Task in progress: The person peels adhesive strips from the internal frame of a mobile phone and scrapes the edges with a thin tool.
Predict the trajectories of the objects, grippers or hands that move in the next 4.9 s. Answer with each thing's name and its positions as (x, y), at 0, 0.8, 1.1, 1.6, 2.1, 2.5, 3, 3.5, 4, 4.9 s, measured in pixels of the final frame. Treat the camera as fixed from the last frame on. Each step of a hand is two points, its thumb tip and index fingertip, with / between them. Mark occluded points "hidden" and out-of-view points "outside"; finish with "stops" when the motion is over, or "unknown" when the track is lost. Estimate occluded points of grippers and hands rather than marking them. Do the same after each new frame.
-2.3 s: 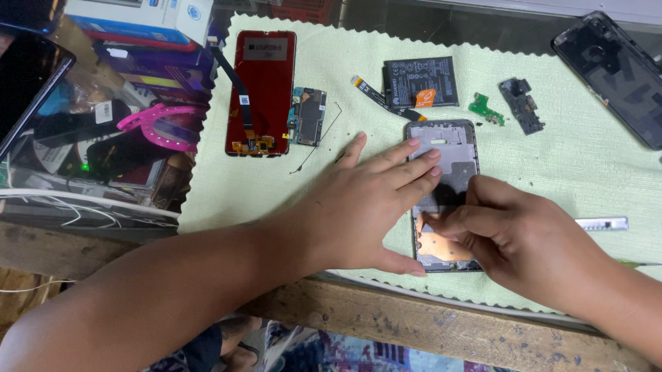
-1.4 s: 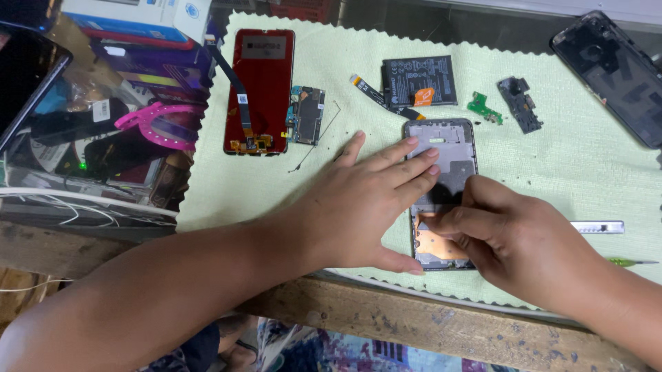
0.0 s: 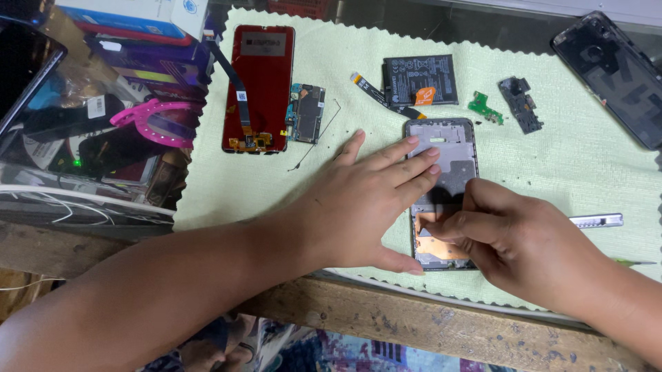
silver utility knife: (583, 221) (578, 218) (601, 227) (583, 221) (584, 226) (582, 229) (584, 238) (586, 232) (590, 234) (586, 237)
right hand: (463, 247)/(440, 234) (461, 259)/(434, 244) (474, 234)/(444, 218) (466, 247)/(437, 236) (475, 247)/(446, 236) (450, 249)/(428, 237) (458, 242)/(429, 219) (449, 252)/(429, 232) (456, 249)/(436, 232) (455, 250)/(435, 229)

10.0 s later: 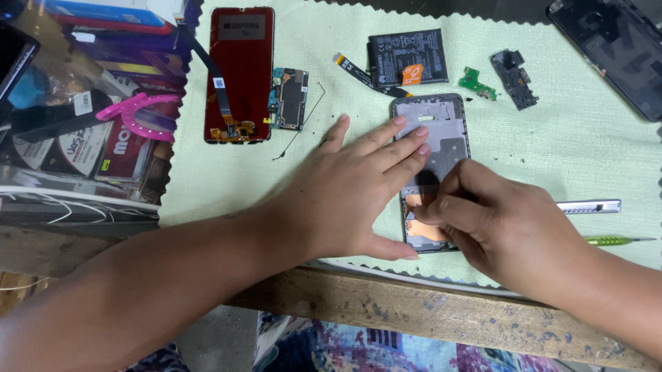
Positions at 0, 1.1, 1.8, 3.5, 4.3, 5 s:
silver utility knife: (576, 208) (578, 218) (574, 206) (507, 238) stops
right hand: (447, 235)/(428, 215) (435, 217)/(426, 201) (434, 229)/(420, 213) (646, 257)/(618, 200) (517, 273)/(523, 252) (538, 274)/(545, 260)

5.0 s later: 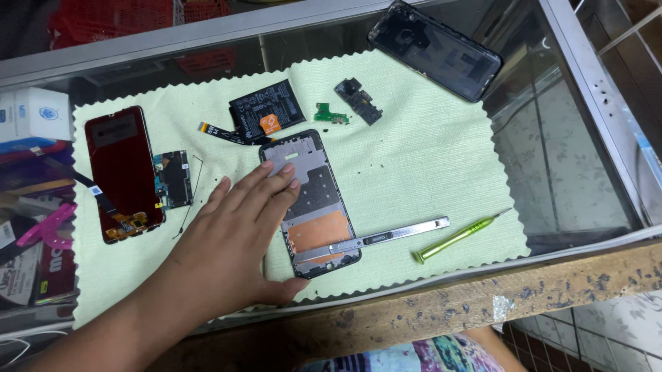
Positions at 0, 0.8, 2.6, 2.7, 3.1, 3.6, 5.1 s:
silver utility knife: (374, 239) (374, 239) (374, 239) (374, 239) (374, 239) (374, 239) (405, 184)
right hand: (460, 251)/(461, 236) (476, 174)/(477, 166) (613, 334)/(630, 327) unknown

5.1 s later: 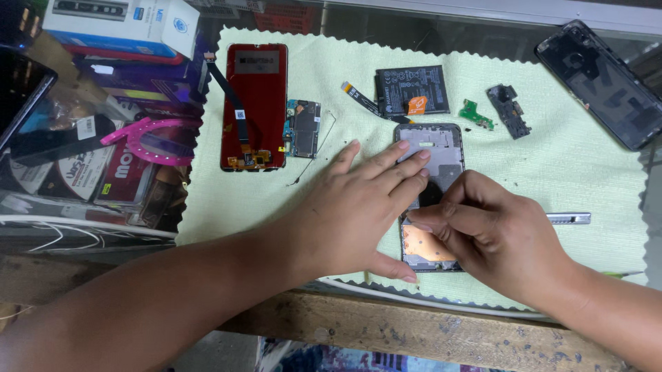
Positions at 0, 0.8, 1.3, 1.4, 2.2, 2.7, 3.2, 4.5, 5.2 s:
silver utility knife: (556, 218) (554, 232) (561, 213) (563, 221) (560, 230) (563, 226) stops
right hand: (434, 236)/(417, 218) (432, 235)/(412, 211) (431, 235)/(430, 218) (431, 239)/(424, 219) (434, 250)/(416, 223) (436, 222)/(426, 211) (434, 225)/(421, 215) (430, 235)/(425, 223) (429, 244)/(422, 228)

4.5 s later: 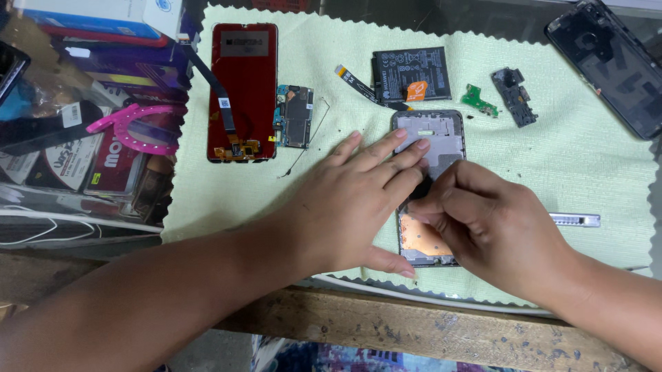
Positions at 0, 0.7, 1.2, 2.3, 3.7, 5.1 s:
phone internal frame with copper patch: (430, 187) (429, 185) (430, 186) (429, 187) (427, 185) (420, 204)
silver utility knife: (563, 219) (562, 215) (562, 218) (563, 223) hidden (592, 97)
left hand: (409, 279)/(409, 173) (410, 277)/(410, 168) (410, 277)/(409, 168) (409, 279)/(409, 166) (397, 289)/(365, 192) (440, 221)/(441, 91)
right hand: (426, 226)/(421, 214) (425, 235)/(418, 219) (427, 234)/(422, 219) (428, 236)/(422, 219) (448, 214)/(464, 190) (459, 181)/(425, 160)

